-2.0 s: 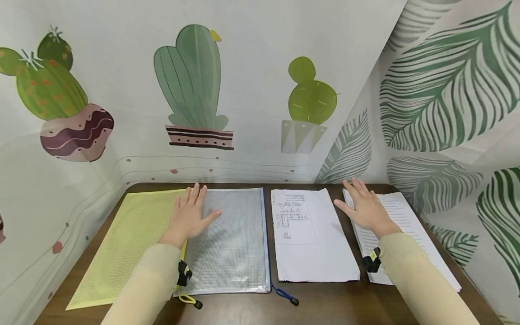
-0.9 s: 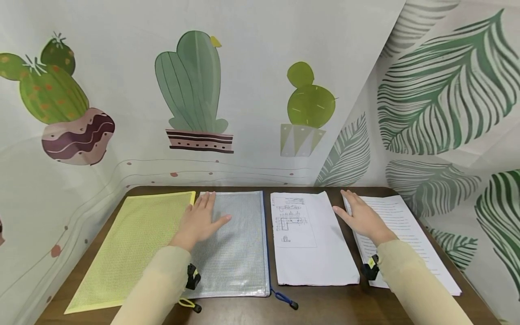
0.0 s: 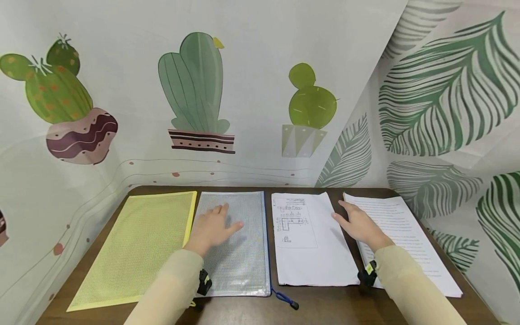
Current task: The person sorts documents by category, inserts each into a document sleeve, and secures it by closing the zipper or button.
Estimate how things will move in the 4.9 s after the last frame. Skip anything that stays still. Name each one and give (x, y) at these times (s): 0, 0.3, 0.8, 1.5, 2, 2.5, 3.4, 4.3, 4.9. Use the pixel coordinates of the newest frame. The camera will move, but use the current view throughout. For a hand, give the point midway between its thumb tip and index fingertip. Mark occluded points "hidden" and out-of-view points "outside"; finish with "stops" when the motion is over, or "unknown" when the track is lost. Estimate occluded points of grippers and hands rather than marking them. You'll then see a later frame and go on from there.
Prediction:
left hand: (235, 214) (240, 217) (247, 222) (257, 230) (265, 241) (266, 243) (263, 241) (259, 240) (257, 239)
right hand: (339, 208) (337, 210) (336, 217) (334, 223) (336, 227) (335, 231) (338, 233) (343, 223) (342, 224)

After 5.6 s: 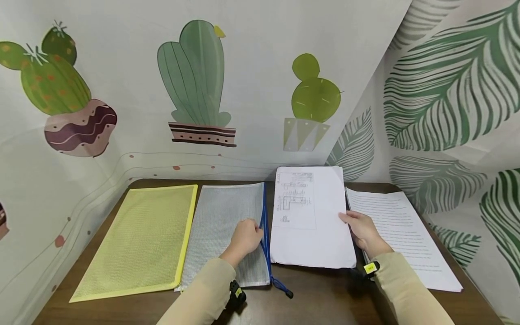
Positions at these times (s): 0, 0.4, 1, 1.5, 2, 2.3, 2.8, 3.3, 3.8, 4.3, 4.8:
paper stack with printed diagram: (311, 216) (313, 213) (306, 222) (302, 227) (301, 228) (299, 228) (296, 229) (294, 228) (291, 227) stops
right hand: (344, 215) (346, 212) (338, 218) (333, 220) (331, 221) (329, 221) (325, 220) (325, 219) (320, 220) stops

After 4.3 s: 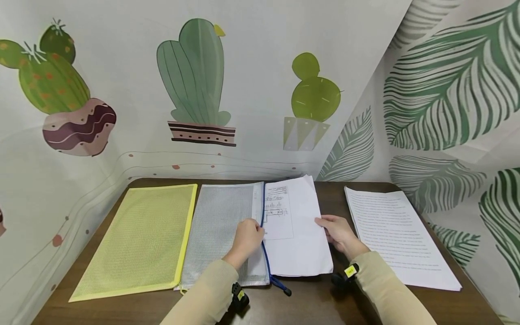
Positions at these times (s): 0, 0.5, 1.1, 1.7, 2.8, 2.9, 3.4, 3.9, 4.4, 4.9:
paper stack with printed diagram: (288, 227) (287, 227) (284, 227) (279, 229) (278, 230) (278, 230) (276, 229) (275, 229) stops
right hand: (317, 220) (317, 220) (313, 219) (310, 220) (312, 224) (312, 224) (311, 224) (308, 223) stops

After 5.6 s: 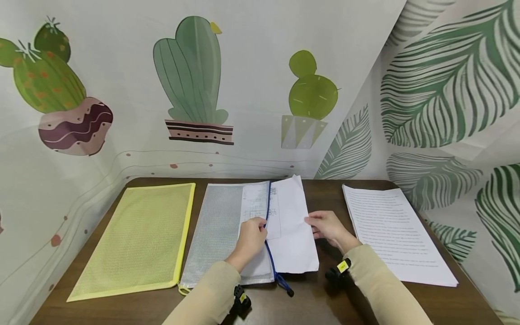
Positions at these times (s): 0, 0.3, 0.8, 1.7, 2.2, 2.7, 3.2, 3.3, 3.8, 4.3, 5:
paper stack with printed diagram: (274, 225) (271, 226) (267, 227) (261, 228) (258, 228) (255, 228) (255, 227) (255, 227) (256, 226) (251, 227) (247, 226)
right hand: (307, 219) (304, 221) (300, 223) (294, 223) (292, 224) (289, 223) (290, 229) (291, 231) (290, 234) (286, 233) (282, 233)

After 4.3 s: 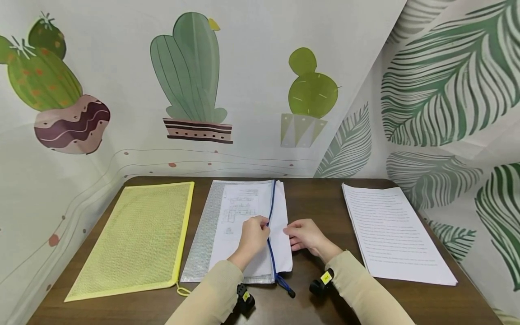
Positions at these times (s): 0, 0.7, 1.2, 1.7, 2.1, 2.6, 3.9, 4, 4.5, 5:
paper stack with printed diagram: (250, 226) (246, 226) (244, 225) (242, 225) (241, 225) (240, 224) (234, 226) stops
right hand: (285, 232) (281, 232) (281, 234) (279, 232) (279, 227) (277, 225) (270, 228) (270, 228) (273, 228) (277, 236)

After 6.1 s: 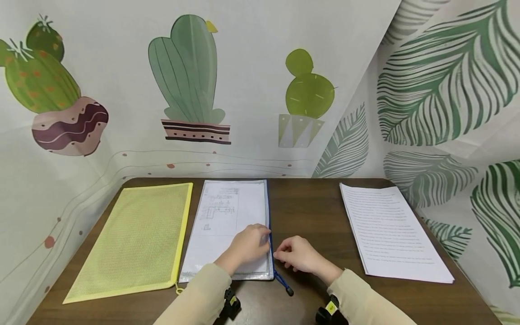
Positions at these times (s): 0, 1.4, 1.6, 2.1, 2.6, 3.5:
left hand: (270, 238) (268, 269) (269, 267) (269, 264) (268, 257) (268, 256)

